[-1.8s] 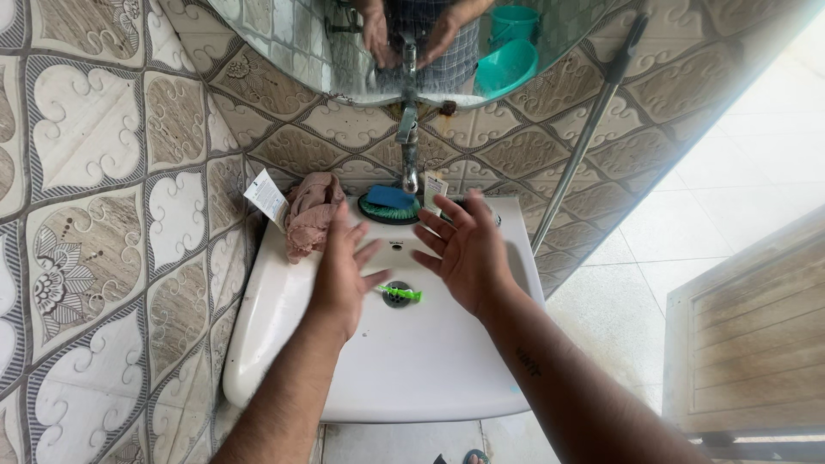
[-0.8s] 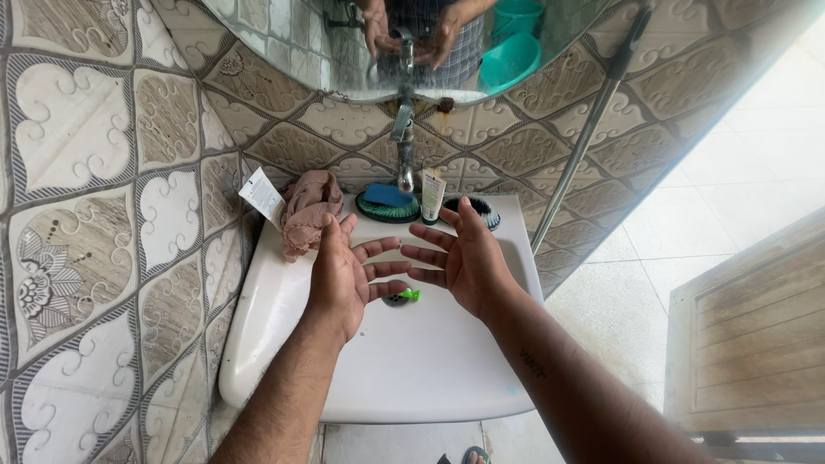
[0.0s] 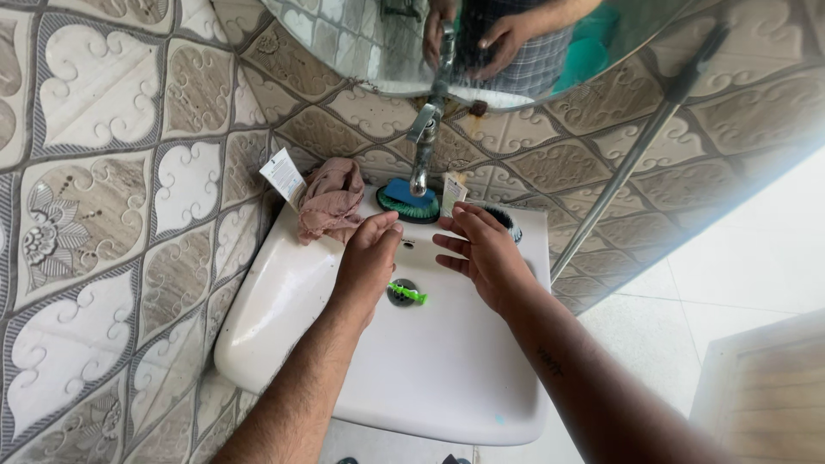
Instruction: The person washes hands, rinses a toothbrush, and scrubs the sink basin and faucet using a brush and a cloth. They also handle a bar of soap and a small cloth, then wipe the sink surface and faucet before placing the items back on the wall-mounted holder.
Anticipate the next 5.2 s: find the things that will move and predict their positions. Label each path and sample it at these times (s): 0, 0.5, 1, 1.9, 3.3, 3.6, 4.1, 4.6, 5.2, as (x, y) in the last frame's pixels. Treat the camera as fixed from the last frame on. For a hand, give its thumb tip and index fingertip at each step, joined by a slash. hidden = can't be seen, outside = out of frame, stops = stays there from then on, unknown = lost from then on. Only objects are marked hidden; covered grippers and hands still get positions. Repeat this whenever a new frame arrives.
pinkish-brown cloth: (330, 200) (330, 200) (315, 174) (314, 174) (270, 116) stops
chrome faucet lever: (423, 124) (423, 124) (423, 124) (423, 124) (393, 101) (398, 105) (382, 94) (380, 81) (380, 81)
left hand: (397, 230)/(397, 220) (378, 214)/(354, 178) (367, 216)/(358, 185) (366, 198)/(357, 204) (385, 137)/(395, 147) (386, 152)/(398, 156) (392, 159)/(398, 164) (391, 175)/(398, 177) (398, 164)/(410, 176)
right hand: (459, 210)/(456, 205) (436, 188)/(438, 187) (438, 170)/(439, 168) (484, 132)/(472, 135) (379, 88)/(390, 73) (388, 114)/(382, 104) (383, 107)/(374, 86) (417, 143)/(400, 145) (395, 163)/(385, 171)

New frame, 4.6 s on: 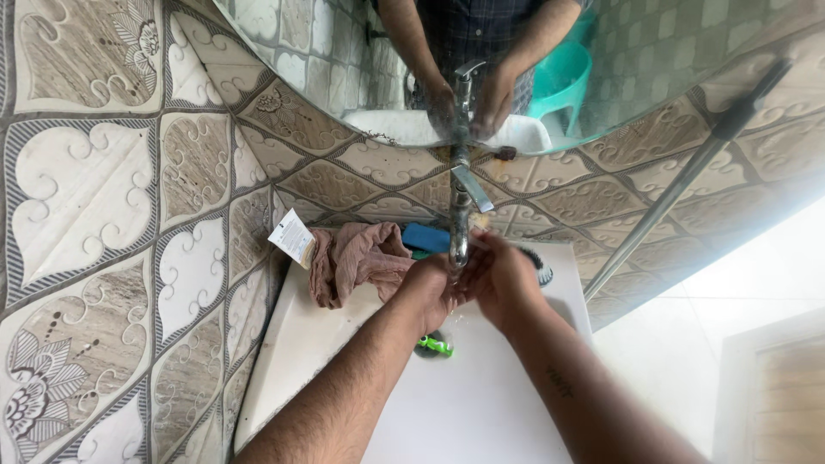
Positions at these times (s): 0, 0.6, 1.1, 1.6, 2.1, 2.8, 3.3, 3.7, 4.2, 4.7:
left hand: (455, 260)/(464, 263) (466, 251)/(476, 259) (443, 247)/(448, 257) (446, 240)/(456, 253) (465, 249)/(475, 256) (443, 268)/(451, 282) (457, 283)/(461, 286) (471, 246)/(479, 258) (459, 255)/(467, 255) (471, 247)/(472, 253)
right hand: (489, 228)/(470, 233) (462, 250)/(447, 255) (473, 255)/(442, 262) (458, 260)/(445, 252) (447, 265)/(438, 256) (430, 303)/(423, 286) (455, 298)/(453, 286) (450, 270)/(445, 257) (453, 286)/(449, 272) (465, 258)/(459, 247)

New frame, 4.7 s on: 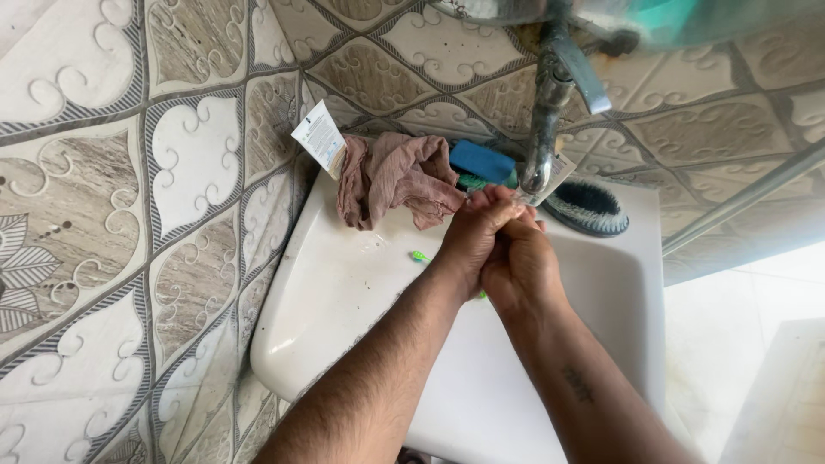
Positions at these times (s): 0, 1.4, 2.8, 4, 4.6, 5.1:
pinkish-brown cloth: (396, 178) (396, 178) (396, 178) (385, 180) (379, 218) (387, 203)
green toothbrush: (421, 258) (453, 277) (459, 276) (498, 220) (394, 153) (436, 163)
left hand: (518, 190)/(518, 198) (424, 238)/(424, 269) (469, 208)/(475, 198) (403, 204)/(401, 162) (369, 180)/(370, 200) (365, 168)/(398, 168)
right hand: (508, 203)/(501, 188) (463, 291)/(459, 273) (464, 241)/(464, 248) (515, 242)/(520, 241) (443, 183)/(411, 163) (447, 196)/(429, 171)

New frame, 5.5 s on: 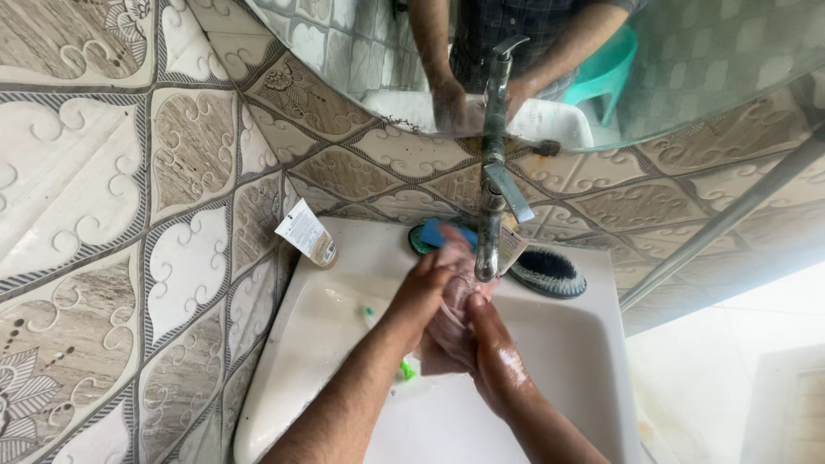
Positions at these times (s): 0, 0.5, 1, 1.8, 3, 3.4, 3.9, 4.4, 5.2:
pinkish-brown cloth: (454, 307) (477, 320) (473, 330) (464, 318) (486, 318) (467, 301) (475, 290) (476, 301) (461, 330)
left hand: (458, 260)/(459, 262) (476, 270)/(487, 266) (469, 268)/(481, 259) (476, 283)/(475, 316) (478, 279)/(468, 255) (485, 268)/(485, 254) (480, 272)/(492, 268) (472, 302)/(475, 279) (452, 274)/(467, 269)
right hand: (480, 296)/(462, 295) (491, 266)/(461, 274) (485, 269)/(467, 273) (496, 275)/(479, 283) (495, 261)/(485, 255) (514, 244)/(474, 244) (497, 251)/(467, 264) (500, 280)/(459, 282) (466, 290)/(454, 297)

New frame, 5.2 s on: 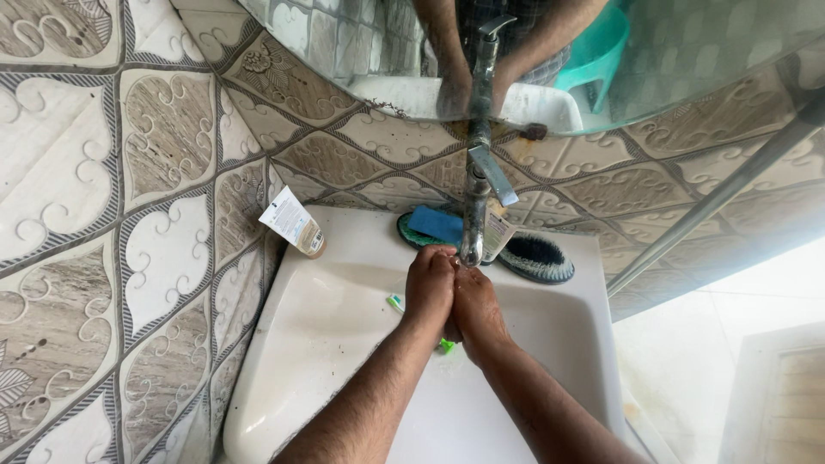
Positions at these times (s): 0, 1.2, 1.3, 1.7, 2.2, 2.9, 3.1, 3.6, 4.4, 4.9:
pinkish-brown cloth: (452, 309) (463, 300) (469, 305) (465, 300) (473, 308) (476, 323) (477, 323) (477, 327) (466, 321) (466, 359)
green toothbrush: (438, 340) (438, 340) (438, 340) (410, 332) (418, 274) (422, 251) (410, 260) (417, 304) (431, 390) (431, 390)
white squeeze tube with tan end: (293, 222) (293, 222) (293, 222) (293, 222) (293, 222) (293, 222) (293, 222) (293, 222) (313, 235) (423, 306)
left hand: (441, 255)/(456, 249) (425, 259)/(452, 268) (435, 280)/(440, 285) (423, 351)/(429, 338) (407, 285)/(430, 268) (407, 248)/(414, 243) (401, 256)/(404, 252) (391, 242)/(397, 221) (317, 222)/(322, 216) (442, 269)/(446, 259)
right hand: (455, 270)/(444, 278) (448, 252)/(454, 275) (450, 259)/(457, 282) (456, 266)/(448, 261) (457, 265)/(459, 288) (457, 277)/(471, 306) (460, 279)/(471, 307) (462, 279)/(463, 297) (456, 284)/(459, 272) (439, 314)/(443, 307)

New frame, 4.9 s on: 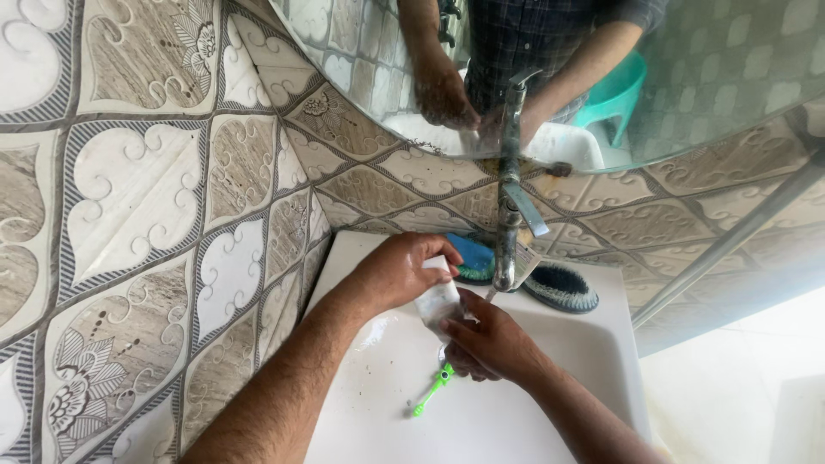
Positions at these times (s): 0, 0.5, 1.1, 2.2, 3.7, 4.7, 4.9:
pinkish-brown cloth: (469, 365) (497, 378) (516, 382) (490, 396) hidden hidden hidden
white squeeze tube with tan end: (440, 299) (475, 323) (503, 317) (453, 298) hidden hidden hidden
chrome faucet lever: (525, 209) (536, 221) (521, 226) (521, 226) (521, 226) hidden hidden
left hand: (454, 275)/(459, 266) (532, 216)/(532, 207) (456, 266)/(458, 257) (456, 301)/(458, 303) unknown
right hand: (447, 318)/(451, 313) (480, 326)/(478, 337) (502, 336)/(494, 349) (471, 343)/(463, 352) unknown

